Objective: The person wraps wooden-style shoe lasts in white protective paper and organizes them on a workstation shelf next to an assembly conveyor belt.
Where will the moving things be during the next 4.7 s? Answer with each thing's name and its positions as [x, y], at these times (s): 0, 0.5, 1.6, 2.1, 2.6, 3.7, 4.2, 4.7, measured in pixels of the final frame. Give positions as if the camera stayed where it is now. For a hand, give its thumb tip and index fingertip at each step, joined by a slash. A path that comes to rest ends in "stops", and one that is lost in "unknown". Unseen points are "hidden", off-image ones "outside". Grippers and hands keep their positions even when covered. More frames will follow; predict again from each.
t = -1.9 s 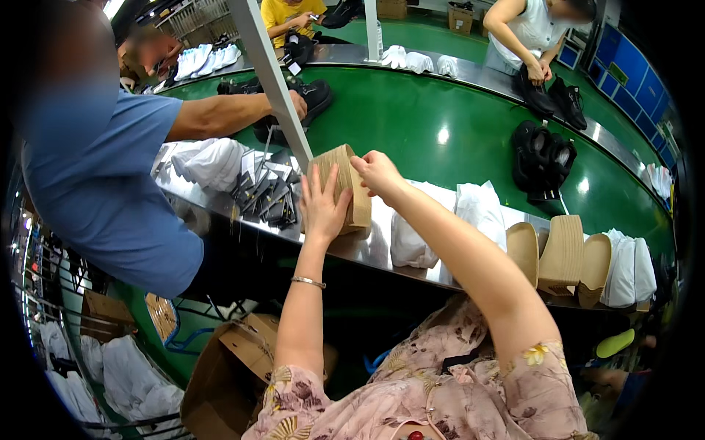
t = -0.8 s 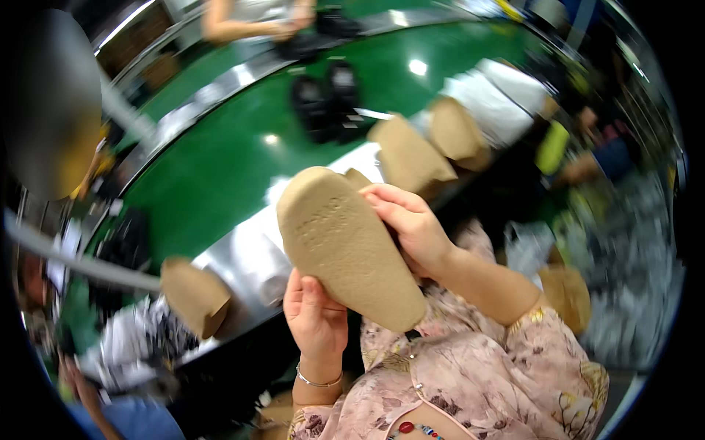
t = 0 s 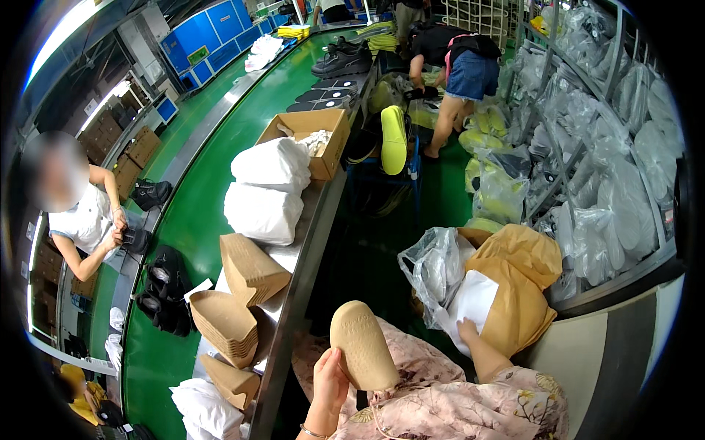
tan molded shoe form: [362, 345] [383, 330] [346, 296] [323, 293] [315, 292] [322, 299] hidden hidden
white wrapping paper sheet: [469, 306] [473, 308] [398, 326] [375, 336] [367, 342] [388, 354] [386, 329] [398, 324]
left hand: [335, 351]/[344, 349] [357, 330]/[365, 330] [353, 321]/[361, 318] [336, 326]/[343, 315] [336, 328]/[342, 313] [347, 334]/[349, 315] [339, 326]/[309, 300] [310, 307]/[313, 304]
right hand: [456, 324]/[459, 324] [464, 322]/[460, 323] [373, 344]/[362, 331] [353, 338]/[337, 325] [345, 320]/[336, 290] [360, 349]/[341, 284] [379, 334]/[339, 311] [383, 338]/[325, 319]

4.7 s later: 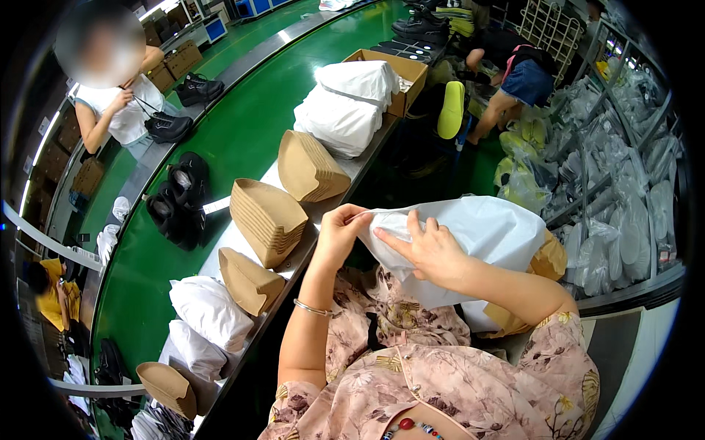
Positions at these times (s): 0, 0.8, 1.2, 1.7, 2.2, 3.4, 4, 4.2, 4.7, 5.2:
white wrapping paper sheet: [457, 242] [413, 200] [369, 223] [367, 250] [364, 243] [354, 233] [351, 213] [352, 212] [350, 212] [361, 221]
left hand: [368, 216]/[370, 215] [397, 248]/[374, 220] [348, 249]/[342, 224] [333, 283]/[374, 230] [328, 271]/[369, 223] [346, 258]/[360, 223] [327, 227]/[367, 200] [338, 239]/[369, 200] [363, 255]/[368, 205] [382, 270]/[373, 206]
right hand: [422, 267]/[380, 231] [385, 224]/[412, 161] [405, 230]/[396, 201] [418, 243]/[397, 255] [418, 235]/[396, 233] [411, 244]/[396, 218] [401, 261]/[413, 241] [404, 256]/[402, 241] [424, 249]/[398, 226] [420, 230]/[397, 232]

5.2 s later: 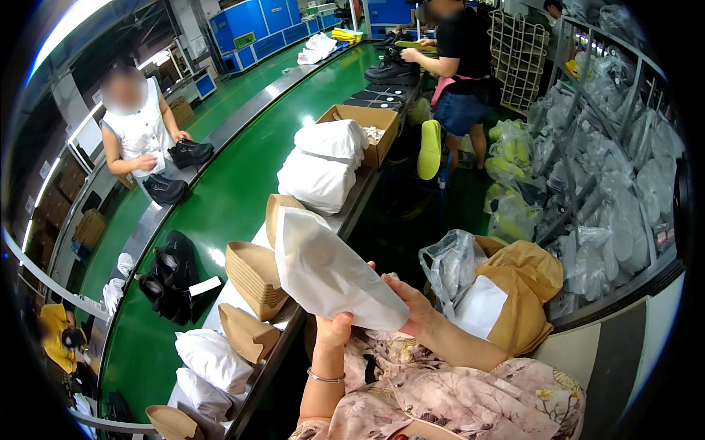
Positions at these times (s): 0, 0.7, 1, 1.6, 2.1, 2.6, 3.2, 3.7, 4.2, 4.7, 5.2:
white wrapping paper sheet: [334, 275] [306, 268] [307, 266] [210, 405] [200, 388] [205, 392] [197, 397] stops
tan molded shoe form: hidden hidden hidden [182, 418] [182, 418] [182, 418] [182, 410] [179, 412] [123, 410] [252, 356] [353, 313]
left hand: [350, 317]/[345, 260] [306, 294]/[320, 268] [309, 312]/[299, 278] [156, 394]/[166, 384] [171, 361]/[179, 362] [167, 369]/[171, 366] [174, 418]/[162, 417] [177, 423]/[164, 419] [176, 425]/[166, 422] [221, 397]/[217, 370] [327, 316]/[342, 308]
right hand: [391, 276]/[370, 281] [392, 279]/[386, 247] [340, 319]/[364, 266] [256, 428]/[214, 402] [214, 418]/[199, 385] [222, 420]/[204, 391] [164, 412]/[169, 409] [169, 415]/[172, 413] [123, 404]/[122, 402] [252, 330]/[243, 334] [480, 293]/[477, 291]

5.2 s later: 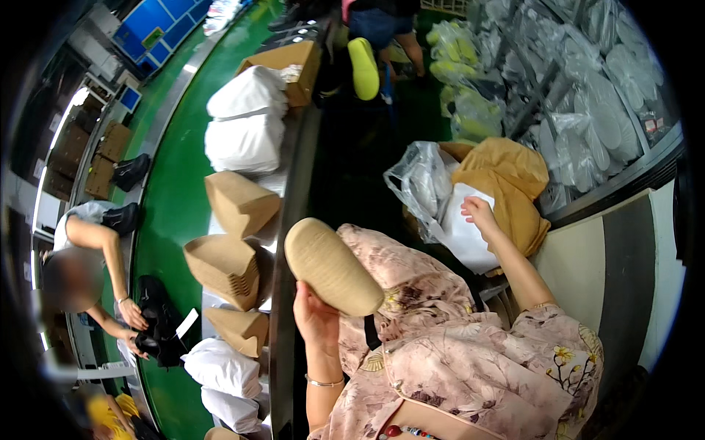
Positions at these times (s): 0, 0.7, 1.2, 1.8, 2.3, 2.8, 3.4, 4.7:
tan molded shoe form: [332, 267] [374, 254] [379, 242] [346, 220] [338, 233] [338, 236] hidden hidden
white wrapping paper sheet: [467, 231] [467, 219] [473, 218] [392, 240] [368, 272] [374, 274] [377, 266] [288, 278]
left hand: [302, 283]/[316, 267] [349, 256]/[359, 249] [360, 246]/[364, 241] [359, 254]/[365, 250] [350, 262]/[349, 248] [358, 259]/[354, 247] [343, 260]/[343, 244] [292, 264]/[298, 244]
right hand: [465, 204]/[461, 202] [446, 248]/[449, 250] [456, 228]/[457, 232] [395, 296]/[392, 292] [367, 266]/[350, 238] [359, 257]/[338, 221] [374, 260]/[336, 224] [332, 227]/[322, 228]

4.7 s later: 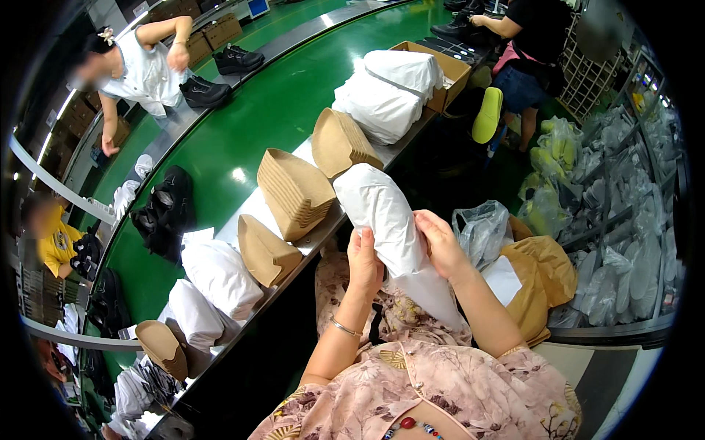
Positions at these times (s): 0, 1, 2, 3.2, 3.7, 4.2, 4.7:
white wrapping paper sheet: [388, 233] [378, 238] [379, 226] [321, 236] [213, 308] [179, 311] [161, 346]
left hand: [365, 230]/[374, 217] [349, 249]/[378, 217] [376, 247]/[386, 221] [344, 281]/[352, 231] [256, 345]/[246, 291] [164, 342]/[162, 327] [136, 368]/[144, 316]
right hand: [416, 220]/[403, 217] [419, 223]/[397, 216] [417, 263]/[440, 230] [404, 230]/[371, 225] [298, 368]/[264, 288] [199, 353]/[191, 309] [210, 383]/[176, 331]

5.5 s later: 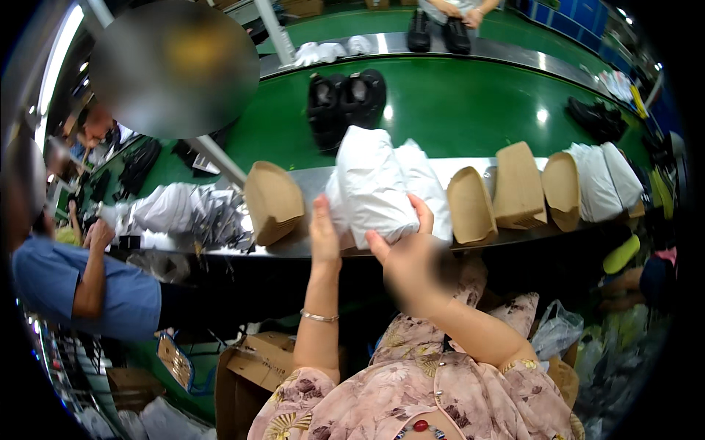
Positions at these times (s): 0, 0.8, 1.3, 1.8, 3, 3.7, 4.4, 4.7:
white wrapping paper sheet: [374, 187] [355, 191] [355, 191] [355, 191] [355, 191] hidden hidden hidden
tan molded shoe form: [278, 196] [278, 196] [287, 190] [289, 165] [522, 309] [533, 319] [535, 324] [542, 281]
white wrapping paper sheet: [530, 380] [530, 380] [530, 380] [530, 380] [530, 380] [521, 377] [577, 371] [583, 342]
left hand: [313, 202]/[326, 194] [275, 214]/[263, 201] [279, 192]/[265, 178] [270, 190]/[263, 177] [518, 286]/[521, 290] [535, 299]/[535, 306] [538, 318]/[537, 314] [529, 300]/[532, 299]
right hand: [372, 237]/[409, 201] [331, 233]/[343, 197] [273, 180]/[272, 186] [283, 164]/[287, 170] [520, 382]/[516, 380] [494, 367]/[491, 367] [553, 362]/[555, 357] [520, 341]/[526, 330]

